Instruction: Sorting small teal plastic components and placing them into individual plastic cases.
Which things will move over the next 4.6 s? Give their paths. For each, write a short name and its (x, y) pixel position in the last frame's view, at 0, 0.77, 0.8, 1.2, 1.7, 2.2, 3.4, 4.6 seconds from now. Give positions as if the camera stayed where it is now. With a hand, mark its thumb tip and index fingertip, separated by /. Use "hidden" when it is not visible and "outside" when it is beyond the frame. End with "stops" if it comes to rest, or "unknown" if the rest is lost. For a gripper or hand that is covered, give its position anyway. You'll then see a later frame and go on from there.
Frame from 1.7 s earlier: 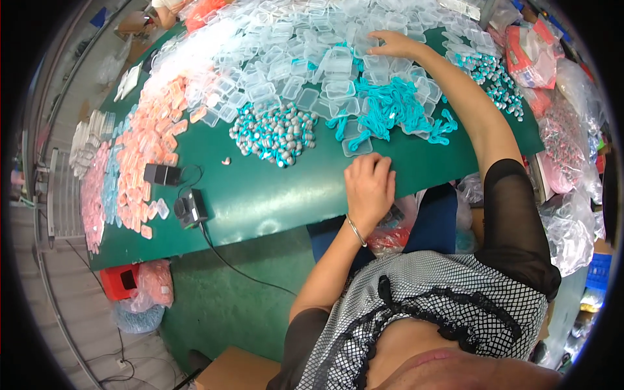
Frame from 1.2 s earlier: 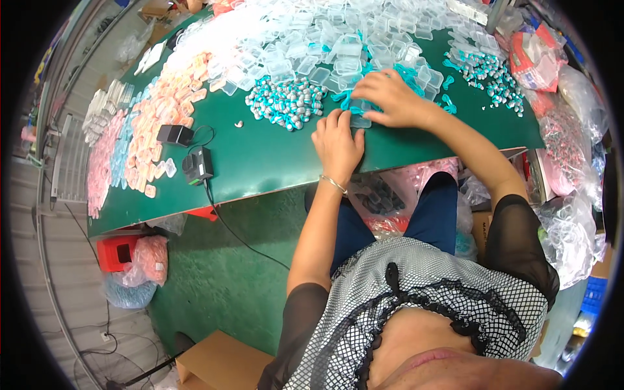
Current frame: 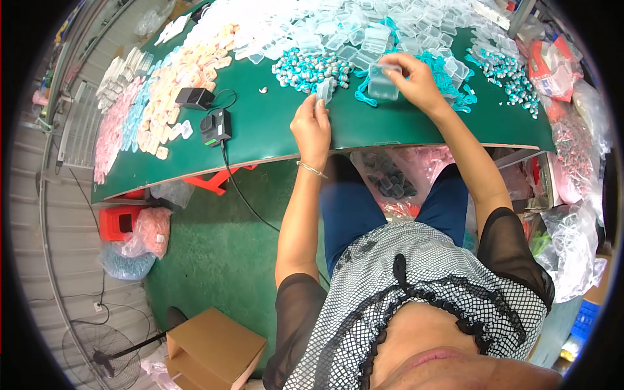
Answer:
clear plastic case: (325, 91) (327, 121) (325, 121) (314, 131) (313, 120) (305, 119) (302, 128) (302, 128)
clear plastic case: (383, 82) (371, 130) (370, 131) (363, 121) (344, 121) (336, 123) (326, 123) (327, 129)
clear plastic case: hidden hidden hidden hidden (361, 61) (375, 70) (360, 125) (356, 125)
left hand: (323, 102)/(320, 97) (317, 141)/(318, 128) (318, 143)/(319, 131) (327, 152)/(323, 147) (342, 145)/(337, 131) (335, 143)/(330, 133) (360, 148)/(353, 119) (406, 128)/(402, 109)
right hand: (387, 71)/(382, 62) (394, 134)/(383, 117) (394, 137)/(384, 122) (369, 141)/(374, 133) (370, 65)/(366, 61) (386, 61)/(380, 60) (385, 111)/(382, 96) (425, 103)/(419, 96)

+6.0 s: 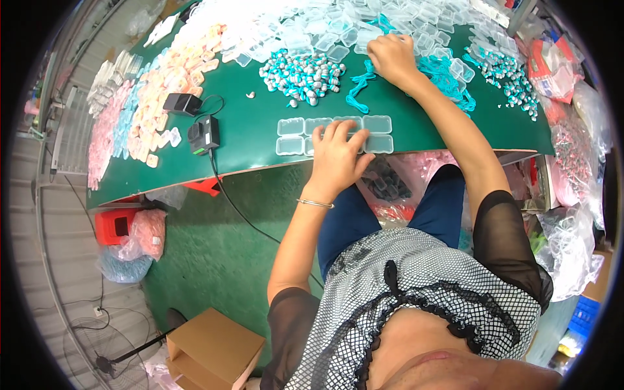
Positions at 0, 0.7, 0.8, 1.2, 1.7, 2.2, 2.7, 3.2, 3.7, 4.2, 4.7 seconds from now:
clear plastic case: hidden hidden hidden hidden hidden hidden hidden hidden hidden (390, 20) (443, 123)
clear plastic case: hidden hidden hidden hidden hidden hidden hidden hidden (357, 43) (373, 45) (409, 99)
left hand: (370, 157)/(365, 133) (392, 142)/(389, 118) (393, 142)/(391, 118) (409, 142)/(403, 117) (406, 113)/(414, 108) (407, 155)/(409, 124) (403, 154)/(407, 127) (357, 49)/(340, 37) (360, 53)/(352, 52) (367, 48)/(364, 43) (403, 99)/(399, 81)
right hand: (374, 55)/(373, 51) (421, 122)/(418, 115) (414, 111)/(408, 101) (424, 110)/(416, 100) (435, 146)/(430, 133) (415, 150)/(415, 144) (371, 54)/(369, 36) (369, 46)/(367, 34) (372, 45)/(365, 31) (389, 30)/(381, 16) (450, 124)/(453, 110)

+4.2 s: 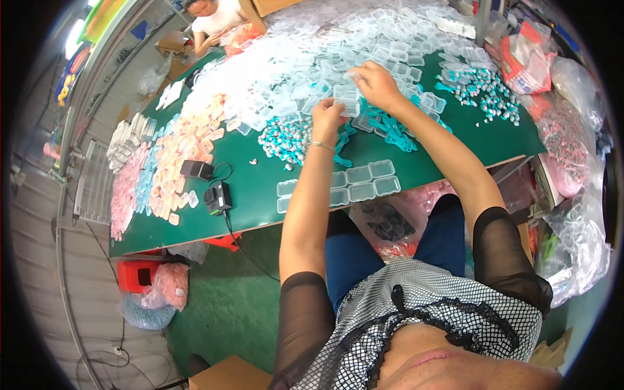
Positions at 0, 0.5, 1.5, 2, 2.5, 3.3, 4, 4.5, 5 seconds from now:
clear plastic case: (353, 74) (417, 159) (406, 165) stops
clear plastic case: (346, 100) (382, 146) (412, 146) (429, 166) (431, 163) stops
left hand: (341, 104)/(339, 100) (375, 148)/(370, 131) (405, 148)/(409, 148) (423, 171)/(423, 166) (395, 199)/(399, 191) (337, 231)/(340, 221) (372, 238)/(361, 227) (383, 237)/(370, 229) (395, 244)/(395, 244)
right hand: (355, 83)/(346, 71) (425, 157)/(426, 143) (437, 152)/(433, 146) (436, 176)/(435, 157) (444, 163)/(440, 152) (394, 238)/(389, 234) (377, 211)/(371, 209) (390, 209)/(381, 201) (427, 235)/(416, 225)

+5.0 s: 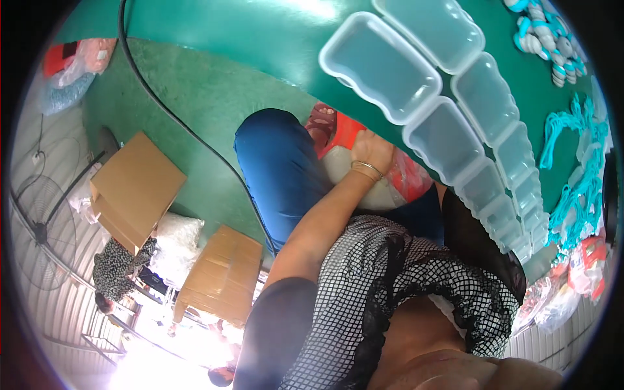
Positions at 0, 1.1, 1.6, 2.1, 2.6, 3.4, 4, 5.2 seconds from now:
clear plastic case: hidden (479, 240) (528, 206) (528, 214) stops
clear plastic case: hidden (573, 167) (573, 167) (571, 154) (533, 194) (530, 194) stops
bunch of teal cords: hidden hidden hidden hidden hidden hidden (572, 139) (562, 122)
left hand: (388, 142)/(386, 139) (452, 232)/(469, 245) (507, 214)/(508, 211) (515, 203)/(522, 202) (533, 184)/(541, 180) (505, 205)/(522, 197) (542, 163)/(562, 159) (552, 127)/(561, 122)
right hand: (415, 158)/(418, 141) (483, 219)/(487, 216) (549, 197)/(555, 193) (576, 163)/(581, 159) (544, 198)/(549, 190) (534, 207)/(540, 202) (517, 212)/(531, 209) (527, 228)/(532, 229)

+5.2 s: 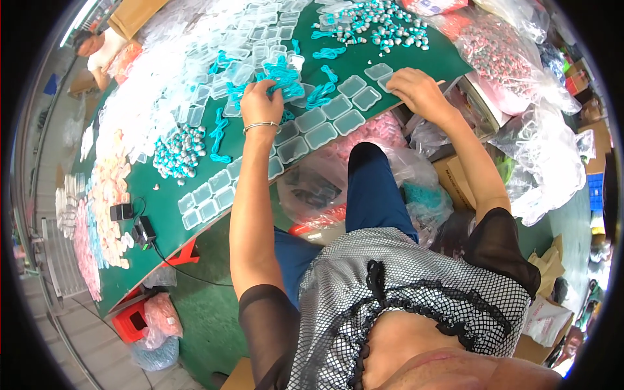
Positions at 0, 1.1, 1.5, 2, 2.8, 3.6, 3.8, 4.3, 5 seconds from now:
clear plastic case: hidden (287, 62) (305, 42) (412, 67) (399, 70) (403, 77) stops
clear plastic case: hidden hidden hidden hidden hidden (294, 77) (296, 64) (303, 55) (426, 66)
bunch of teal cords: (273, 83) (274, 76) (280, 72) (264, 69) (252, 65) (261, 71) (261, 73) (266, 75) (307, 80)
left hand: (280, 91)/(274, 83) (294, 83)/(266, 61) (283, 75)/(276, 66) (267, 72)/(261, 64) (258, 65)/(252, 56) (253, 71)/(246, 62) (249, 76)/(242, 67) (263, 75)/(255, 66) (301, 80)/(294, 67)
right hand: (397, 92)/(393, 86) (291, 58)/(288, 55) (323, 38)/(319, 33) (416, 58)/(408, 52) (407, 77)/(400, 67) (299, 76)/(297, 69) (306, 54)/(305, 52) (317, 39)/(316, 33) (422, 50)/(417, 46)

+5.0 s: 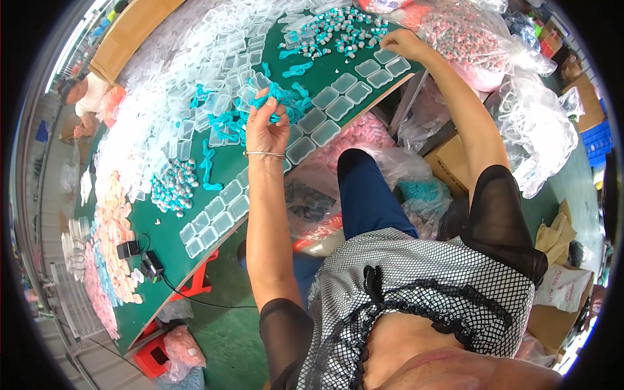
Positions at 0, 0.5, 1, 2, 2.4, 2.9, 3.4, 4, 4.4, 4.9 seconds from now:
clear plastic case: (392, 61) (387, 63) (379, 67) stops
bunch of teal cords: (277, 99) (290, 91) (304, 82) (311, 94) (307, 96) (318, 89) (315, 92) (314, 95) (311, 98) (308, 100)
teal cord: hidden hidden (337, 83) (385, 66) (380, 71) (387, 69) stops
teal cord: hidden hidden hidden hidden hidden (333, 84) (367, 80) hidden hidden hidden
teal cord: hidden hidden hidden hidden hidden hidden hidden (331, 89) (329, 95) (349, 94)
left hand: (271, 101)/(263, 90) (286, 93)/(279, 81) (304, 82)/(297, 73) (310, 95)/(302, 83) (308, 97)/(301, 85) (321, 90)/(315, 80) (322, 92)/(315, 83) (321, 93)/(318, 85) (316, 93)/(312, 84) (307, 97)/(302, 88)
right hand: (386, 48)/(381, 44) (357, 62)/(350, 52) (344, 89)/(328, 68) (389, 59)/(385, 55) (384, 62)/(380, 60) (343, 92)/(333, 77) (374, 81)/(365, 74) (340, 92)/(329, 82) (335, 90)/(330, 86) (357, 92)/(353, 89)

